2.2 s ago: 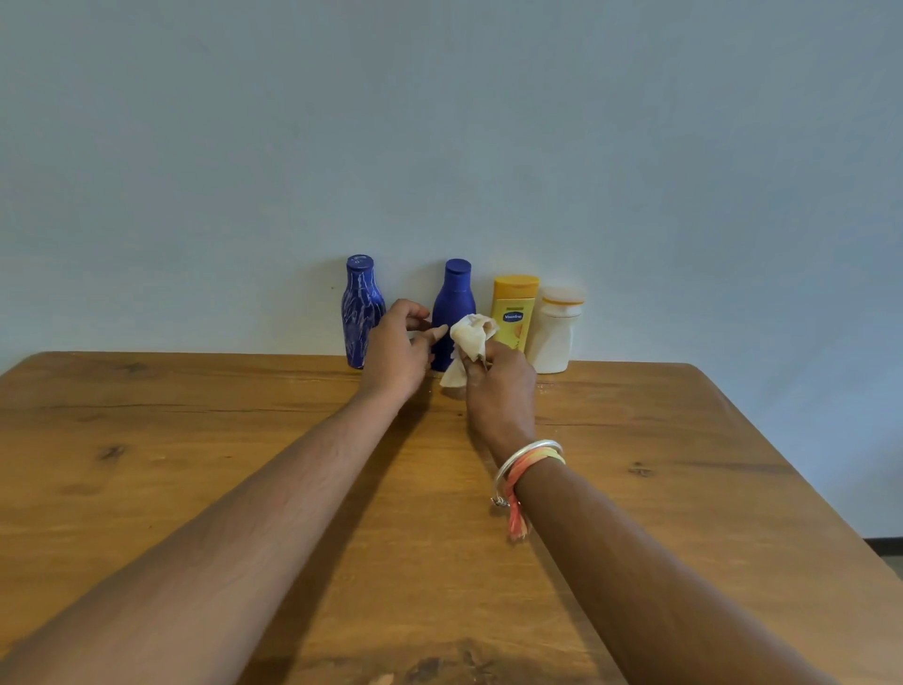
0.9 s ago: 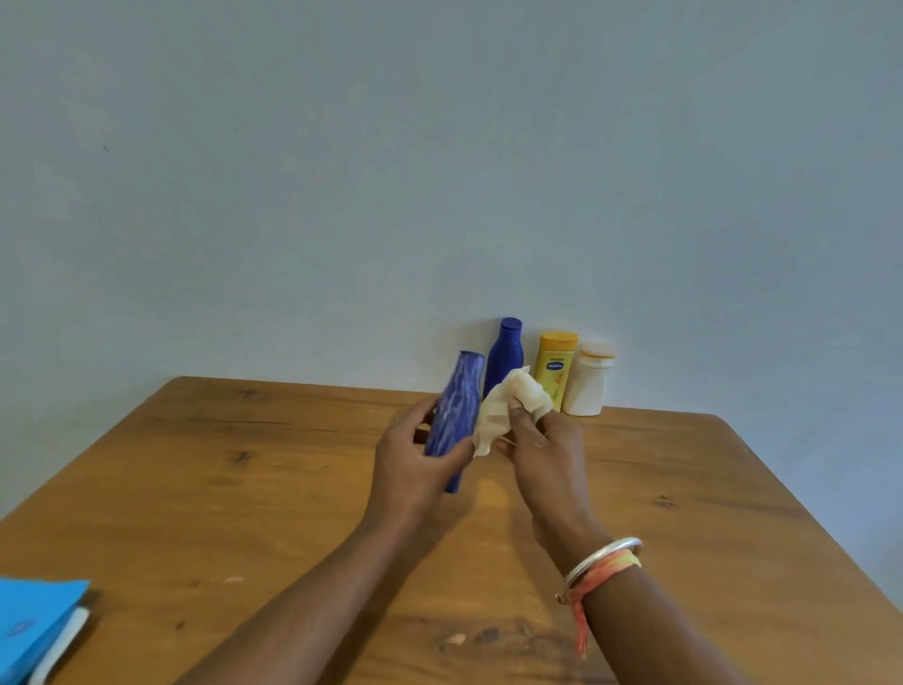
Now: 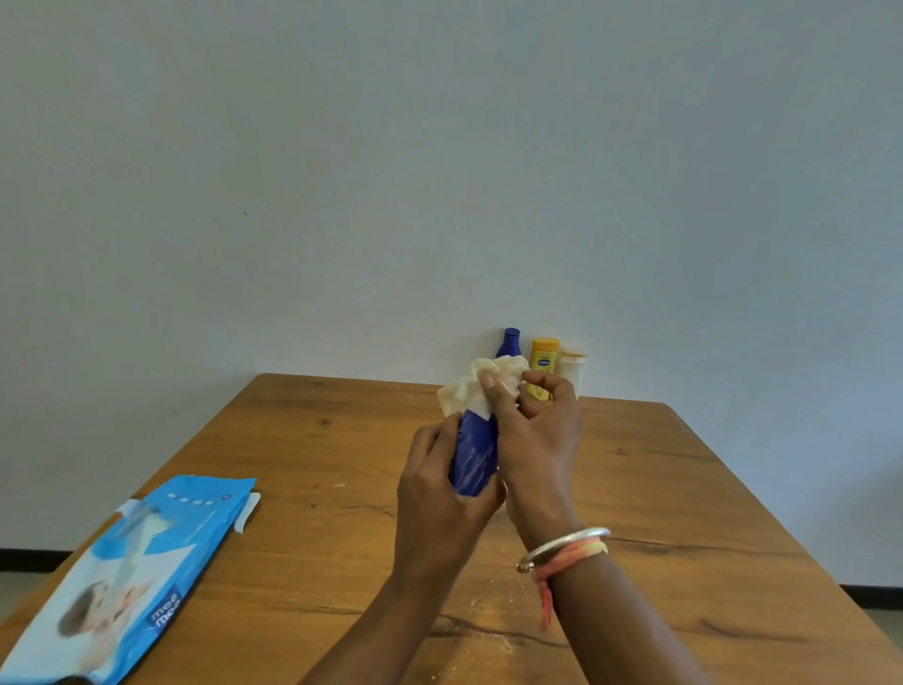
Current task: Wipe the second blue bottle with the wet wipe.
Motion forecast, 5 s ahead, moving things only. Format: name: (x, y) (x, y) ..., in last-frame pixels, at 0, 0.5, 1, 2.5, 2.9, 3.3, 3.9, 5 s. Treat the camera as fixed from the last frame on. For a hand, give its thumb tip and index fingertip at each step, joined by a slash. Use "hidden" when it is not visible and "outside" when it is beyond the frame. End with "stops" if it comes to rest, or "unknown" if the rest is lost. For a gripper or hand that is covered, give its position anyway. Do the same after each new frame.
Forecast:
blue plastic bottle: (476, 445) (474, 459) (464, 449) (459, 473) (482, 463) (457, 465) (467, 474) (473, 470)
white wet wipe: (480, 384) (473, 401) (473, 399) (472, 439) (529, 468) (493, 460) (495, 412) (478, 421)
left hand: (517, 469)/(473, 414) (502, 497)/(479, 438) (478, 484)/(454, 422) (465, 503)/(464, 430) (475, 509)/(476, 435) (488, 498)/(458, 443) (500, 498)/(464, 439) (478, 380)/(483, 402)
right hand: (490, 372)/(516, 367) (483, 390)/(475, 412) (488, 393)/(478, 396) (474, 442)/(469, 442) (491, 409)/(490, 434) (504, 441)/(472, 459) (500, 404)/(480, 431) (485, 433)/(466, 433)

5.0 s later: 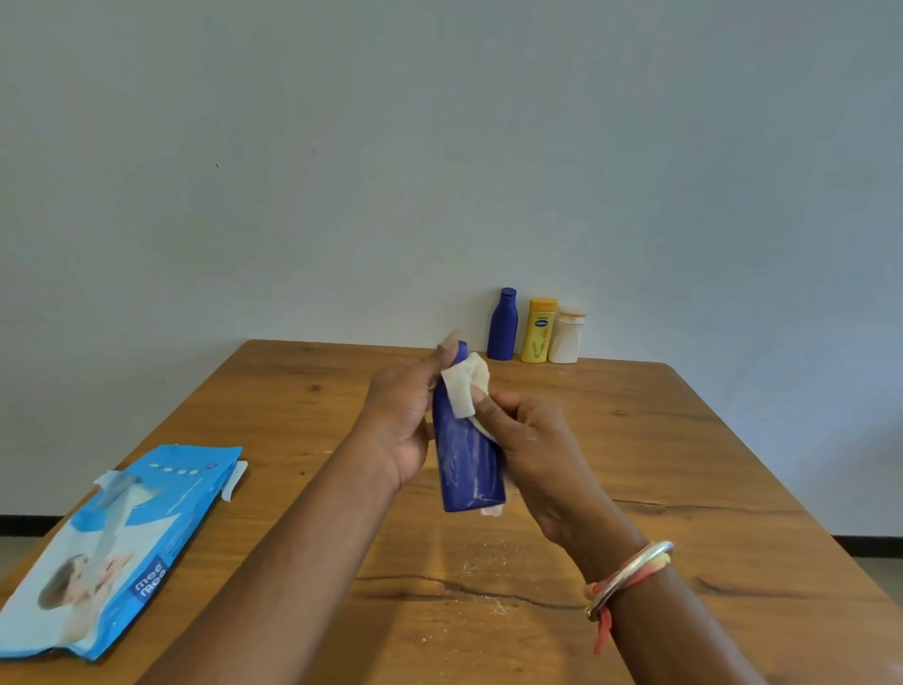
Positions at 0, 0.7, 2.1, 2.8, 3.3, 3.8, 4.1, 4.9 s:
blue plastic bottle: (463, 435) (431, 399) (438, 382) (430, 408) (446, 385) (440, 403) (438, 399) (416, 372)
white wet wipe: (467, 384) (462, 456) (469, 444) (461, 472) (468, 412) (458, 442) (464, 426) (433, 402)
left hand: (467, 341)/(474, 364) (413, 330)/(441, 353) (420, 311)/(439, 326) (413, 320)/(429, 316) (446, 309)/(450, 325) (465, 347)/(473, 361) (430, 316)/(452, 335) (424, 321)/(440, 343)
right hand: (475, 396)/(456, 397) (467, 445)/(446, 445) (469, 427)/(455, 426) (484, 418)/(449, 430) (464, 450)/(462, 398) (454, 455)/(450, 430) (469, 449)/(451, 429) (432, 454)/(423, 394)

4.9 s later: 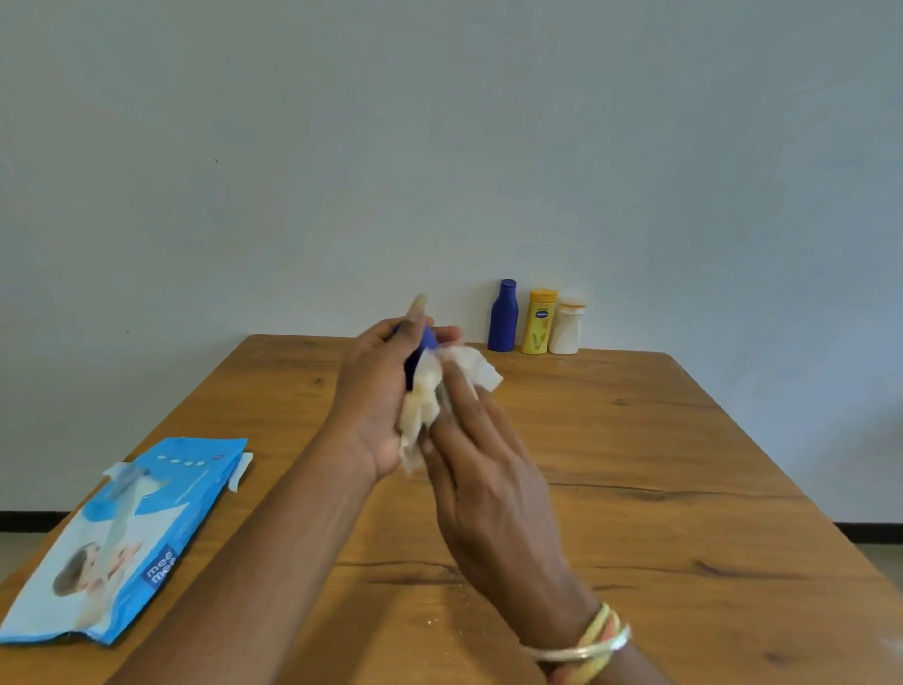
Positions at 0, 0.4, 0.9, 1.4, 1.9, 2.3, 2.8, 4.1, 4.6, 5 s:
blue plastic bottle: (418, 360) (419, 354) (406, 333) (391, 366) (392, 374) (419, 379) (415, 362) (419, 370) (424, 387) (466, 453)
white wet wipe: (435, 388) (424, 407) (423, 404) (437, 419) (435, 429) (527, 397) (480, 377) (463, 382) (464, 434) (499, 404)
left hand: (425, 310)/(441, 331) (413, 303)/(433, 323) (392, 280)/(409, 302) (379, 330)/(414, 348) (368, 332)/(396, 343) (361, 343)/(368, 331) (337, 318)/(357, 325) (380, 298)/(409, 295) (398, 303)/(431, 306) (456, 357)/(491, 343)
right hand: (434, 440)/(425, 380) (432, 428)/(425, 377) (433, 393)/(436, 353) (460, 400)/(461, 362) (452, 408)/(448, 360) (556, 352)/(553, 338) (438, 413)/(483, 342) (436, 438)/(449, 359) (448, 434)/(437, 431) (469, 405)/(454, 391)

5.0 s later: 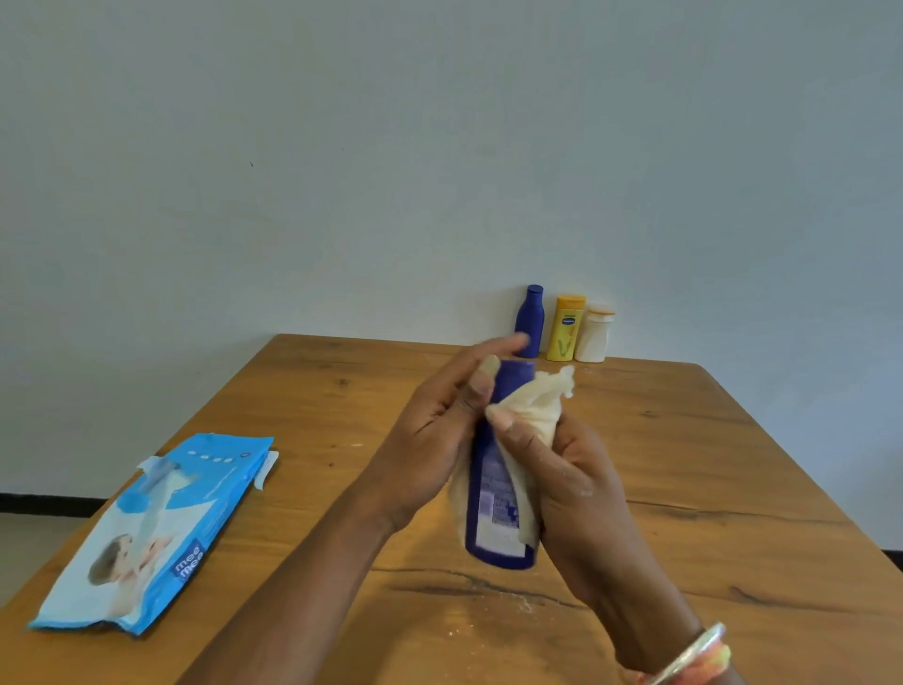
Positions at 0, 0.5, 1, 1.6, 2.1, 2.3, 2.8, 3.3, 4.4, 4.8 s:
blue plastic bottle: (497, 466) (516, 452) (521, 465) (489, 436) (479, 402) (487, 407) (502, 388) (492, 341) (497, 324) (494, 322)
white wet wipe: (533, 417) (546, 396) (558, 365) (521, 434) (553, 487) (562, 454) (567, 374) (523, 329) (517, 336) (517, 347)
left hand: (489, 367)/(524, 353) (527, 478)/(534, 492) (540, 498)/(518, 484) (483, 432)/(537, 432) (511, 432)/(478, 400) (510, 436)/(479, 402) (519, 412)/(504, 391) (501, 357)/(487, 341) (496, 338)/(492, 317) (494, 337)/(487, 320)
right hand: (503, 418)/(485, 401) (524, 392)/(518, 363) (533, 361)/(526, 365) (503, 430)/(506, 374) (531, 471)/(522, 456) (556, 449)/(554, 430) (518, 371)/(529, 359) (529, 325)/(523, 318) (501, 331)/(513, 331) (509, 336)/(515, 336)

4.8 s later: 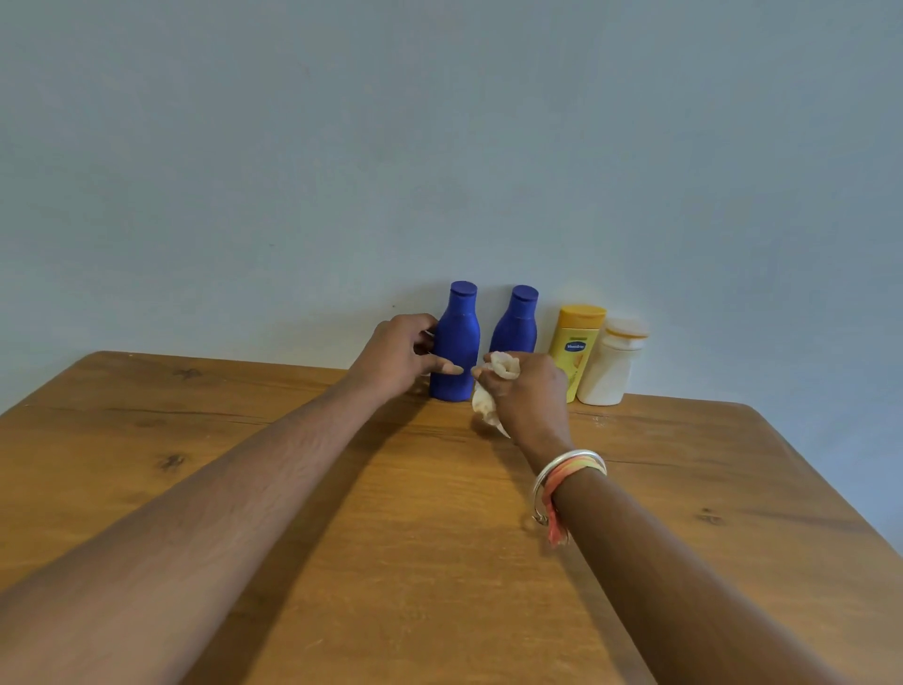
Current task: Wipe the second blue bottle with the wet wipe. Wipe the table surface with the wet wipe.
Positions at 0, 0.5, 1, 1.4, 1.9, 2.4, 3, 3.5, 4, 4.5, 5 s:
white wet wipe: (492, 387) (494, 394) (502, 390) (455, 486) (632, 599) (423, 610) outside outside outside outside outside
left hand: (456, 368)/(444, 338) (449, 372)/(438, 344) (432, 389)/(416, 358) (429, 476)/(443, 468) (328, 616)/(348, 582) (311, 634)/(334, 610) outside/(417, 665) outside outside outside outside
right hand: (480, 368)/(489, 367) (479, 375)/(496, 367) (474, 372)/(497, 372) (458, 445)/(438, 458) (469, 643)/(543, 580) (410, 666)/(416, 631) outside outside outside unknown

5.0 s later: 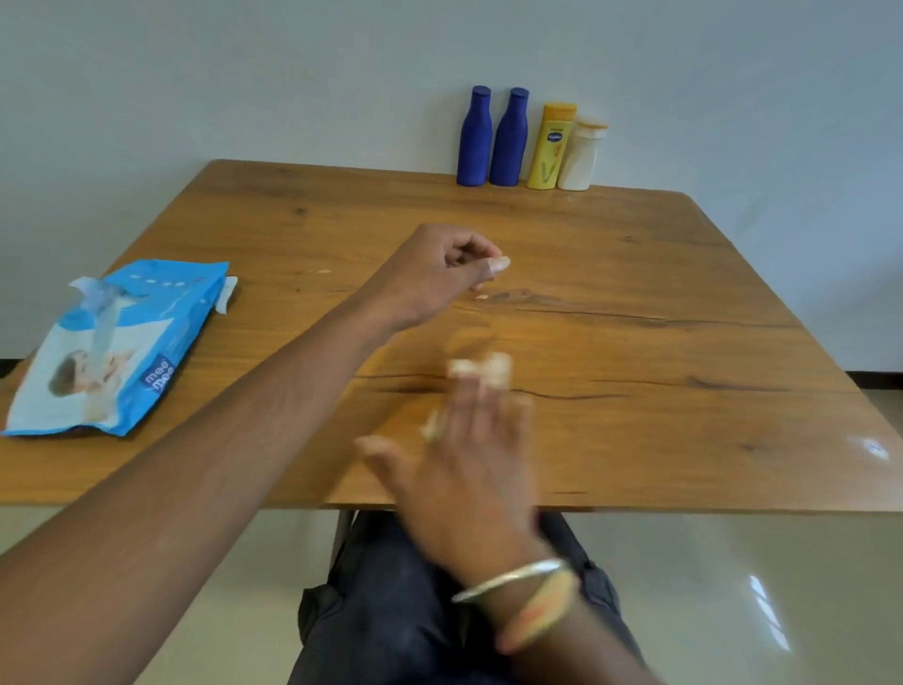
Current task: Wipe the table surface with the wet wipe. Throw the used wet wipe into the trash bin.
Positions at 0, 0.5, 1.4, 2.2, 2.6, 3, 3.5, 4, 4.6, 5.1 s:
white wet wipe: (473, 381) (492, 424) (781, 387) (539, 203) (543, 222) (547, 244) (553, 276) (588, 322) (792, 285) (791, 313)
left hand: (504, 260)/(502, 262) (493, 263)/(494, 263) (643, 335)/(643, 339) (520, 170)/(505, 170) unknown
right hand: (378, 428)/(461, 380) (421, 493)/(493, 419) (705, 398)/(748, 384) (512, 245)/(541, 215) unknown

